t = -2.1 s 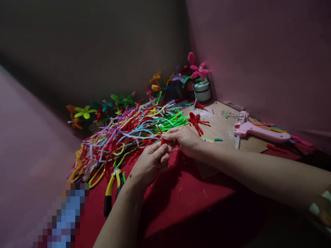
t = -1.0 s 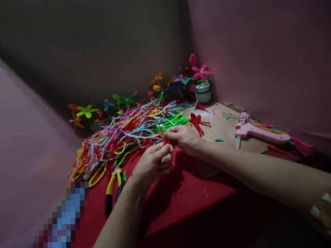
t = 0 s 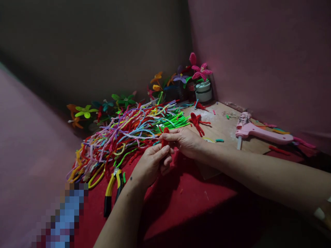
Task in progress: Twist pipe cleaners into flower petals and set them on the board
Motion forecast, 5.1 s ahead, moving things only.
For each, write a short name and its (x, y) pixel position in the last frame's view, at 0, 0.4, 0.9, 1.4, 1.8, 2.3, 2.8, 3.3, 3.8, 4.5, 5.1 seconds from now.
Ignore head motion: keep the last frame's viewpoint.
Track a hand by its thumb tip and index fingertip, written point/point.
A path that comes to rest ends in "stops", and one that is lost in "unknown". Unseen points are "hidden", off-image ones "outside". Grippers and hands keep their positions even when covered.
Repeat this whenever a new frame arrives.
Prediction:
left hand: (169, 147)/(173, 152) (169, 144)/(170, 152) (170, 152)/(174, 142) (164, 148)/(167, 141) (164, 148)/(166, 144) (164, 149)/(166, 152) (167, 152)/(168, 153) (167, 148)/(161, 140) (171, 147)/(167, 152) (168, 148)/(170, 145) (169, 149)/(163, 143)
right hand: (161, 135)/(162, 140) (163, 134)/(163, 138) (168, 131)/(170, 130) (163, 134)/(168, 138) (163, 135)/(170, 140) (162, 138)/(168, 143) (161, 142)/(170, 150) (163, 134)/(168, 140) (163, 139)/(169, 146) (165, 143)/(166, 143) (165, 142)/(164, 143)

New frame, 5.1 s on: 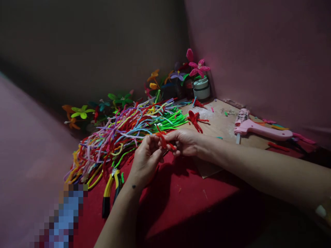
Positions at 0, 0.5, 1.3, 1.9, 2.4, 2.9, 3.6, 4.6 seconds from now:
red pipe cleaner petal: (164, 142) (166, 144) (165, 140) (165, 141) (164, 141) (164, 140) (160, 137) (158, 137)
left hand: (167, 148)/(160, 143) (165, 156)/(165, 150) (168, 144)/(165, 140) (169, 149)/(168, 151) (165, 143)/(162, 146) (162, 142)/(162, 143) (161, 142)/(157, 142) (163, 144)/(162, 146)
right hand: (163, 141)/(162, 142) (163, 139)/(163, 140) (161, 136)/(163, 139) (161, 135)/(164, 140) (161, 131)/(164, 140) (161, 132)/(163, 138) (161, 144)/(166, 145) (160, 138)/(164, 139)

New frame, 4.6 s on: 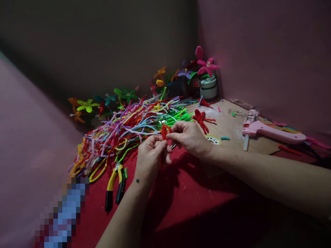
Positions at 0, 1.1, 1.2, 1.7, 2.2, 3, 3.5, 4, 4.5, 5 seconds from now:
red pipe cleaner petal: (165, 134) (164, 134) (165, 133) (169, 137) (171, 136) (169, 133) (169, 134) (168, 134) (170, 135) (174, 135)
left hand: (170, 140)/(168, 142) (167, 139)/(165, 137) (167, 139)/(166, 137) (172, 142)/(170, 141) (175, 142)/(170, 149) (168, 142)/(169, 143) (169, 143)/(169, 145) (170, 139)/(167, 146) (171, 140)/(168, 146) (174, 141)/(174, 145)
right hand: (167, 135)/(171, 135) (167, 133)/(170, 139) (167, 134)/(171, 140) (167, 130)/(169, 134) (169, 128)/(172, 132) (169, 138)/(172, 140) (171, 141)/(173, 141) (167, 129)/(169, 135) (168, 128)/(171, 133) (171, 124)/(177, 130)

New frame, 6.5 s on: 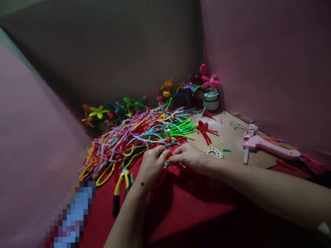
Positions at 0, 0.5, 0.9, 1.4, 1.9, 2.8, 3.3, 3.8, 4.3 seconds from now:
red pipe cleaner petal: (170, 153) (170, 153) (171, 151) (171, 152) (172, 154) (173, 143) (175, 147) (178, 145) (180, 142)
left hand: (170, 152)/(169, 159) (172, 154)/(171, 160) (171, 149)/(170, 151) (171, 146)/(168, 151) (173, 150)/(173, 156) (175, 149)/(175, 154) (173, 149)/(173, 152) (179, 150)/(179, 155) (187, 154)/(181, 161)
right hand: (169, 162)/(177, 167) (169, 161)/(176, 168) (169, 157)/(176, 164) (169, 157)/(176, 163) (170, 160)/(176, 166) (172, 146)/(174, 153) (172, 146)/(177, 153) (173, 143)/(175, 147) (176, 139)/(181, 145)

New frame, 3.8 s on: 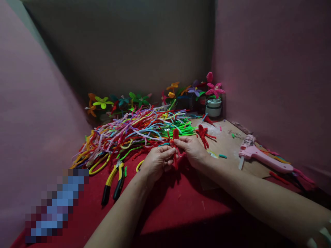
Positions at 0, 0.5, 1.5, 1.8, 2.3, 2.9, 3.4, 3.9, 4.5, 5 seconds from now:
red pipe cleaner petal: (176, 143) (179, 141) (169, 156) (170, 157) (168, 154) (171, 147) (172, 147) (177, 141) (180, 136) (180, 135)
scissors with yellow and red handles: (160, 166) (160, 166) (160, 166) (160, 166) (160, 166) (160, 166) (160, 166) (159, 165) (160, 158) (163, 147)
left hand: (176, 149)/(176, 154) (184, 154)/(177, 160) (169, 144)/(168, 147) (169, 144)/(166, 149) (166, 141)/(164, 143) (169, 143)/(169, 148) (172, 150)/(170, 154) (161, 162)/(156, 163) (157, 160)/(158, 155) (162, 153)/(165, 144)
right hand: (172, 141)/(173, 145) (175, 138)/(179, 145) (168, 158)/(173, 160) (167, 160)/(173, 164) (169, 155)/(169, 159) (170, 150)/(172, 156) (172, 151)/(176, 151) (176, 142)/(180, 144) (179, 137)/(181, 139) (181, 136)/(183, 137)

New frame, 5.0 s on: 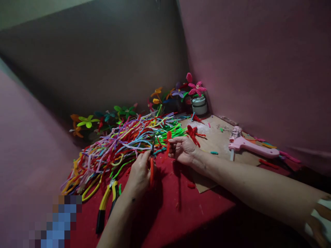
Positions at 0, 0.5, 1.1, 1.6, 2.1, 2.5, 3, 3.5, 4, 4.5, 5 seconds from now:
red pipe cleaner petal: (169, 141) (166, 144) (164, 148) (164, 147) (159, 153) (161, 165) (159, 164) (160, 166) (164, 172) (178, 131) (194, 130)
scissors with yellow and red handles: (152, 157) (158, 160) (158, 166) (146, 163) (153, 177) (153, 177) (153, 177) (153, 177) (153, 177) (153, 177) hidden
left hand: (153, 163)/(156, 153) (156, 164)/(162, 151) (158, 166)/(159, 162) (149, 163)/(145, 165) (155, 162)/(155, 157) (158, 159)/(157, 169) (154, 155)/(154, 162) (160, 158)/(160, 163) (162, 160)/(162, 166) (181, 121)/(177, 126) (199, 129)/(192, 129)
right hand: (170, 142)/(172, 142) (168, 146)/(169, 146) (165, 153)/(165, 151) (163, 150)/(164, 150) (160, 158)/(161, 158) (158, 171)/(165, 173) (157, 167)/(161, 171) (157, 169)/(160, 174) (160, 172)/(160, 173) (162, 202)/(161, 200) (160, 200)/(158, 196)

